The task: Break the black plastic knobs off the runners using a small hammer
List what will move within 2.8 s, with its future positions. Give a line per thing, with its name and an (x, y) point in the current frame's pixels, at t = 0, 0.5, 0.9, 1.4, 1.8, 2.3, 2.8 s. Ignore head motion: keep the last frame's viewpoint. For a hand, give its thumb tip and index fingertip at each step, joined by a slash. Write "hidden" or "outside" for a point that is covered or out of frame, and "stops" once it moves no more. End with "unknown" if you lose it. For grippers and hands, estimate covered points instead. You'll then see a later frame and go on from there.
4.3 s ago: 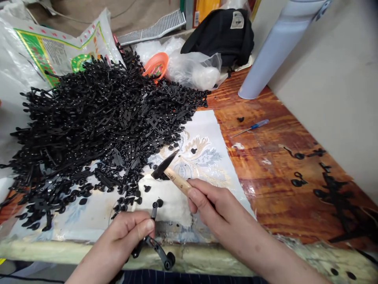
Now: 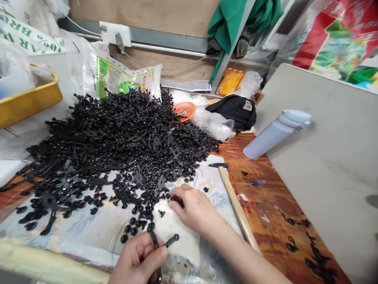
black plastic runner: (158, 249) (143, 258) (143, 259) (142, 261) (142, 263) (142, 266) (138, 268)
handful of black plastic knobs: (177, 202) (172, 216) (167, 230) (168, 230) (166, 231) (167, 227) (170, 225)
left hand: (168, 244)/(162, 258) (153, 232)/(148, 245) unknown
right hand: (174, 200)/(173, 199) (169, 228)/(163, 222) (184, 215)/(177, 213) (183, 229)/(175, 226) (176, 224)/(171, 232) (170, 240)/(166, 241) (181, 235)/(175, 233)

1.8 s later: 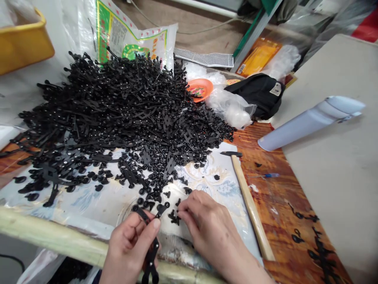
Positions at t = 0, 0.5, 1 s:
right hand: (186, 208)/(180, 215) (180, 223)/(175, 224) (193, 220)/(186, 218)

